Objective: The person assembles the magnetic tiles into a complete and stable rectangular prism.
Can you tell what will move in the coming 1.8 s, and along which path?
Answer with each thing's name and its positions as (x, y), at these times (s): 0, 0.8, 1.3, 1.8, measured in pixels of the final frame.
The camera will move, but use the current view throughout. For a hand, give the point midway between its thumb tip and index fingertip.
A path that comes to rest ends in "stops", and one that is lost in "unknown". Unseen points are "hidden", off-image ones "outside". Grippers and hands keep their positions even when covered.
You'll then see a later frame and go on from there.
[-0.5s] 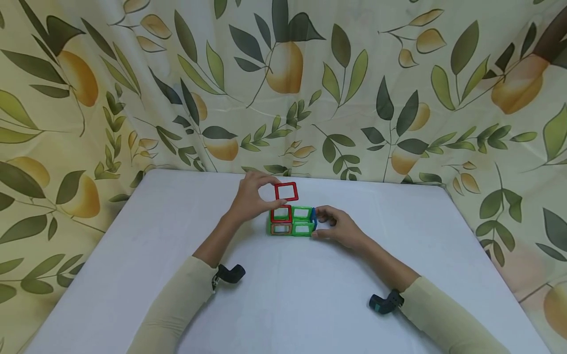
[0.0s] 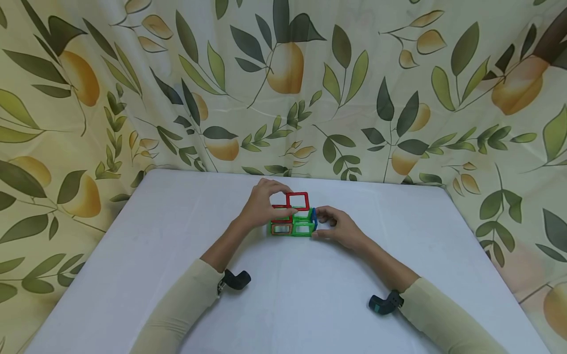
red square magnetic tile: (298, 202) (302, 208) (303, 211) (303, 213)
left hand: (304, 201) (308, 207) (309, 210) (310, 212)

